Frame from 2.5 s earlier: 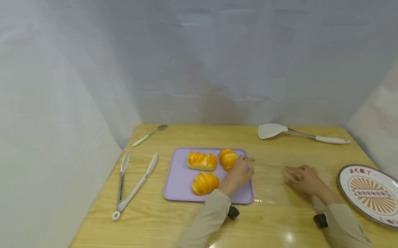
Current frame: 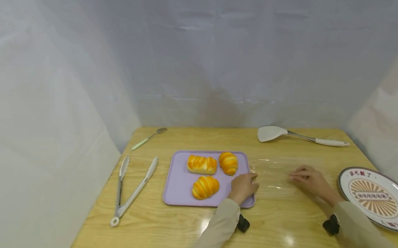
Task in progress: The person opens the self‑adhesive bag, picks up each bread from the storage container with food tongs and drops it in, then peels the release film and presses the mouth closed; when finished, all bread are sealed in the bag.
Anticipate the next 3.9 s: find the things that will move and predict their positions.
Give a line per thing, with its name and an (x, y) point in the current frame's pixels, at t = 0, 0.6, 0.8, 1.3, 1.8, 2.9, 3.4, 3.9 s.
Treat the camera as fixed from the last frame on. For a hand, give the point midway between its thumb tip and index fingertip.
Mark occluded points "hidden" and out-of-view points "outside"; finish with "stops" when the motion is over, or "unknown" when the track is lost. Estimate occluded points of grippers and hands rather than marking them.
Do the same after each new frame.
white-tipped metal food tongs: (129, 191) (129, 191) (129, 191) (129, 191) (130, 188) (130, 187) (142, 179) (160, 182)
left hand: (251, 178) (248, 174) (244, 173) (168, 171) (128, 179) (127, 186) (136, 181) (150, 184)
right hand: (283, 176) (295, 169) stops

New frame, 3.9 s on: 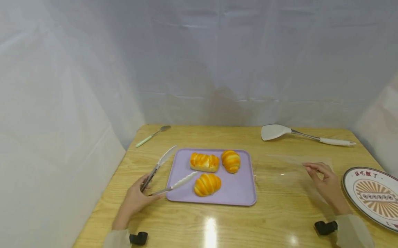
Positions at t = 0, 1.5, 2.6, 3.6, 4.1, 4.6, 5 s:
white-tipped metal food tongs: (163, 179) (178, 193) (233, 164) (269, 172) (274, 171) stops
striped orange croissant: (208, 185) (211, 184) (262, 165) (296, 175) (302, 174) stops
left hand: (153, 181) (168, 195) (216, 167) (252, 171) (259, 171) stops

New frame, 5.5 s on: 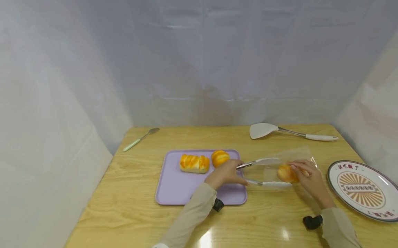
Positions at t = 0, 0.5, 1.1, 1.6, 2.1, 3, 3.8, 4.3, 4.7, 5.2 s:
white-tipped metal food tongs: (257, 174) (252, 173) (260, 165) (246, 172) (205, 176) (159, 177) (166, 175) (166, 176) (167, 177) (189, 177)
rectangular glazed bread loaf: (195, 163) (195, 163) (195, 163) (195, 163) (195, 163) (195, 163) (195, 163) (195, 163) (196, 166) (220, 165)
left hand: (240, 174) (236, 173) (243, 166) (230, 175) (193, 179) (148, 180) (155, 177) (154, 177) (154, 179) (176, 181)
right hand: (282, 165) (282, 165) (289, 159) (290, 163) (289, 162) (286, 164) (283, 166) (281, 165) (282, 165) (279, 167)

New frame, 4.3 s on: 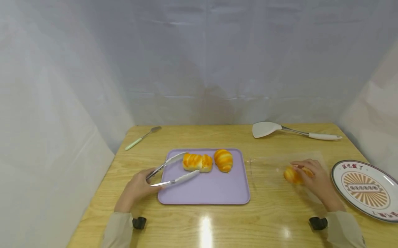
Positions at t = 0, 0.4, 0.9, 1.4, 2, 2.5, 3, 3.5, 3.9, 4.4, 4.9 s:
white-tipped metal food tongs: (169, 175) (169, 176) (192, 177) (225, 178) (237, 177) (235, 177) (234, 173) (241, 170) (240, 169) (239, 167) (236, 168)
rectangular glazed bread loaf: (198, 163) (199, 165) (223, 164) (256, 165) (264, 165) (266, 168) (266, 168) (272, 165) (272, 162) (270, 164) (267, 162)
left hand: (156, 176) (156, 179) (178, 181) (211, 182) (224, 182) (222, 181) (221, 176) (225, 175) (227, 173) (225, 170) (222, 171)

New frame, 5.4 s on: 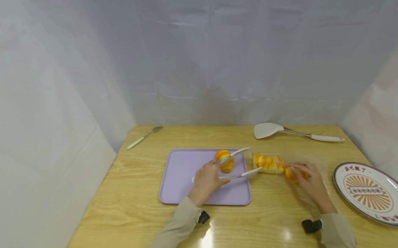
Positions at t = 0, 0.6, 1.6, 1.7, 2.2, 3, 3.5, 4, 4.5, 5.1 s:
white-tipped metal food tongs: (233, 167) (211, 168) (188, 171) (193, 171) (190, 171) (184, 174) (187, 172) (194, 171) (219, 176) (230, 173)
striped orange croissant: (225, 161) (225, 161) (225, 161) (225, 161) (220, 159) (211, 158) (211, 158) (220, 158) (248, 168) (260, 169)
left hand: (220, 172) (201, 170) (178, 175) (181, 175) (179, 174) (171, 178) (177, 177) (183, 176) (204, 179) (214, 174)

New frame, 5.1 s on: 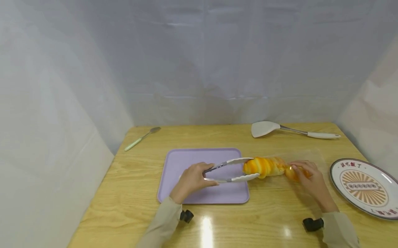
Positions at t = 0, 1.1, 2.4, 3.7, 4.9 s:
white-tipped metal food tongs: (228, 172) (240, 178) (243, 175) (236, 174) (241, 175)
striped orange croissant: (257, 167) (271, 175) (272, 175) (275, 176) (278, 179)
left hand: (212, 173) (223, 178) (225, 175) stops
right hand: (283, 165) (277, 170) (274, 167) stops

